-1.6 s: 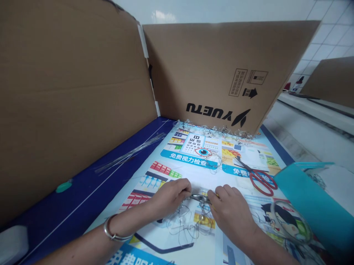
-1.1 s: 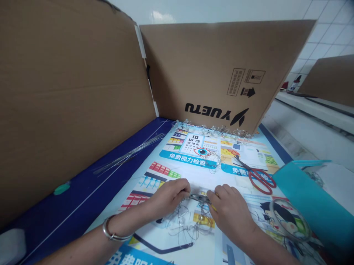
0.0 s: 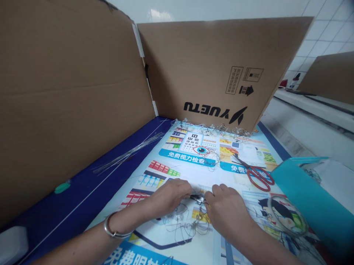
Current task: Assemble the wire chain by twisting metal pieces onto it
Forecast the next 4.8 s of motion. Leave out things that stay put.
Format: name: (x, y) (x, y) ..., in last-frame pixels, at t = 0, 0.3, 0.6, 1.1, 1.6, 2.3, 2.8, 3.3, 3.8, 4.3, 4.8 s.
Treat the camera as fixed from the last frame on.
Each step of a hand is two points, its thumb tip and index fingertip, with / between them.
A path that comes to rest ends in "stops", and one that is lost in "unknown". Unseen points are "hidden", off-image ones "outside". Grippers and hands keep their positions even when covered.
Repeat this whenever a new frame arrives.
left hand: (183, 193)/(187, 199) (183, 192)/(187, 197) (182, 189)/(187, 194) (182, 191)/(187, 197) (184, 190)/(186, 195) (184, 192)/(185, 193) (183, 192)/(184, 194) (183, 191)/(184, 193) (183, 191)/(184, 193) (182, 189)/(183, 192) (181, 189)/(181, 191)

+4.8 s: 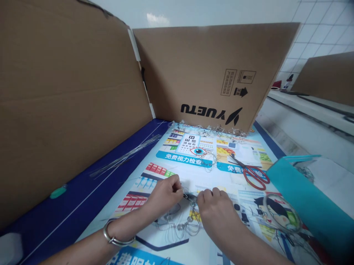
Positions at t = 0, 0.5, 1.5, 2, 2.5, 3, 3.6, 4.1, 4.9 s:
looped silver wire chain with beads: (180, 219) (180, 218) (179, 220) (179, 222) (180, 222) (181, 222) (181, 226) stops
left hand: (178, 190)/(178, 192) (178, 190)/(177, 191) (179, 190)/(175, 193) (178, 192)/(176, 196) (179, 189)/(176, 195) (180, 190)/(177, 197) (181, 196)/(179, 203) (182, 196)/(180, 203) (180, 197)/(179, 204)
right hand: (208, 205)/(204, 202) (208, 203)/(204, 200) (201, 202)/(201, 198) (200, 204)/(201, 200) (202, 201)/(201, 199) (204, 201)/(202, 197) (206, 206)/(207, 206) (203, 208)/(204, 208) (203, 209)/(204, 210)

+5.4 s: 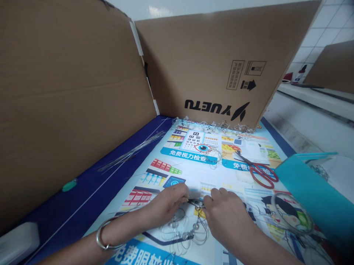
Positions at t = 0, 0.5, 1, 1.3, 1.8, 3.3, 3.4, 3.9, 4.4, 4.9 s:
yellow-handled needle-nose pliers: (202, 205) (201, 204) (202, 205) (202, 204) (202, 204) (219, 211) (218, 210) (219, 194) stops
looped silver wire chain with beads: (185, 225) (186, 224) (185, 224) (186, 225) (185, 225) (183, 214) (182, 216) (179, 220) stops
left hand: (184, 197)/(185, 202) (185, 193)/(184, 200) (185, 195)/(183, 203) (185, 196)/(184, 203) (185, 196)/(184, 203) (177, 193)/(179, 195) (177, 194)/(180, 196) (179, 195)/(185, 197) (176, 190)/(178, 194) (171, 194)/(174, 199)
right hand: (206, 206)/(209, 208) (205, 206)/(208, 206) (206, 208)/(209, 209) (208, 207)/(209, 209) (210, 207)/(210, 209) (222, 215)/(225, 213) (220, 214)/(224, 212) (216, 201)/(216, 188) (191, 237)/(189, 211) (194, 219)/(185, 208)

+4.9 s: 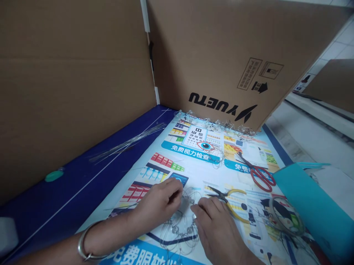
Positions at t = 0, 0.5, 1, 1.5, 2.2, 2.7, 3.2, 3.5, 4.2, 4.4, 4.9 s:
yellow-handled needle-nose pliers: (226, 198) (226, 198) (226, 198) (226, 198) (226, 198) (226, 198) (226, 198) (226, 198) (227, 197) (222, 200) (209, 197)
looped silver wire chain with beads: (183, 222) (185, 220) (184, 223) (185, 222) (184, 222) (185, 223) (184, 223) (186, 219) (185, 214) stops
left hand: (176, 194)/(180, 199) (180, 196)/(184, 201) (185, 200)/(183, 206) (177, 201)/(183, 205) (183, 200)/(184, 204) (184, 199)/(188, 205) (186, 201)/(189, 206) (183, 196)/(188, 201) (181, 193)/(187, 196) stops
right hand: (200, 220)/(190, 208) (204, 216)/(192, 203) (201, 217)/(189, 205) (202, 218)/(190, 207) (201, 219)/(190, 208) (200, 219)/(189, 208) (202, 220)/(189, 210) (224, 209)/(220, 189) (233, 205)/(228, 199) (224, 204)/(219, 198) (211, 201)/(209, 196)

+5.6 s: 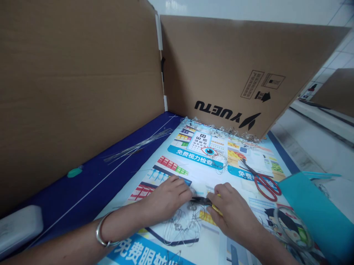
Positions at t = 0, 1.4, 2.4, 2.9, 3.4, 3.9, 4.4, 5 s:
yellow-handled needle-nose pliers: (210, 202) (210, 210) (214, 211) (213, 212) (210, 211) (211, 212) (211, 212) (212, 207)
looped silver wire chain with beads: (186, 217) (185, 224) (183, 223) (184, 226) (183, 224) (183, 226) (183, 226) (186, 216)
left hand: (183, 197)/(187, 200) (185, 199)/(189, 205) (186, 203)/(190, 206) (184, 206)/(190, 208) (183, 200)/(188, 204) (183, 200)/(187, 204) (183, 200)/(188, 204) (186, 196)/(190, 198)
right hand: (211, 206)/(210, 203) (212, 213)/(211, 212) (215, 216)/(215, 214) (218, 220)/(215, 210) (214, 218)/(212, 209) (212, 216)/(212, 214) (213, 217)/(212, 216) (213, 210)/(212, 209)

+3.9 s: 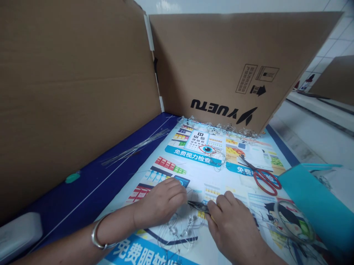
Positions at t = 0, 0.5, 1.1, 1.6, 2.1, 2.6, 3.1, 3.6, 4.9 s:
yellow-handled needle-nose pliers: (208, 209) (208, 209) (210, 204) (214, 197) (216, 196) (229, 188) (226, 187) (229, 190) (229, 190)
looped silver wire chain with beads: (180, 225) (181, 225) (183, 215) (188, 203) (189, 199) (190, 199) (191, 202) (188, 207) (185, 210)
left hand: (180, 199)/(185, 203) (180, 198)/(185, 202) (183, 195)/(187, 197) (181, 185)/(187, 183) (178, 182)/(182, 185) (176, 179)/(184, 180) (182, 181)/(185, 181) (182, 182)/(186, 184) (180, 189)/(184, 190)
right hand: (210, 214)/(210, 212) (210, 214)/(210, 213) (211, 207)/(211, 206) (217, 200)/(215, 198) (218, 200)/(217, 198) (227, 192)/(228, 185) (217, 196)/(213, 190) (198, 199)/(197, 203) (189, 200)/(190, 205)

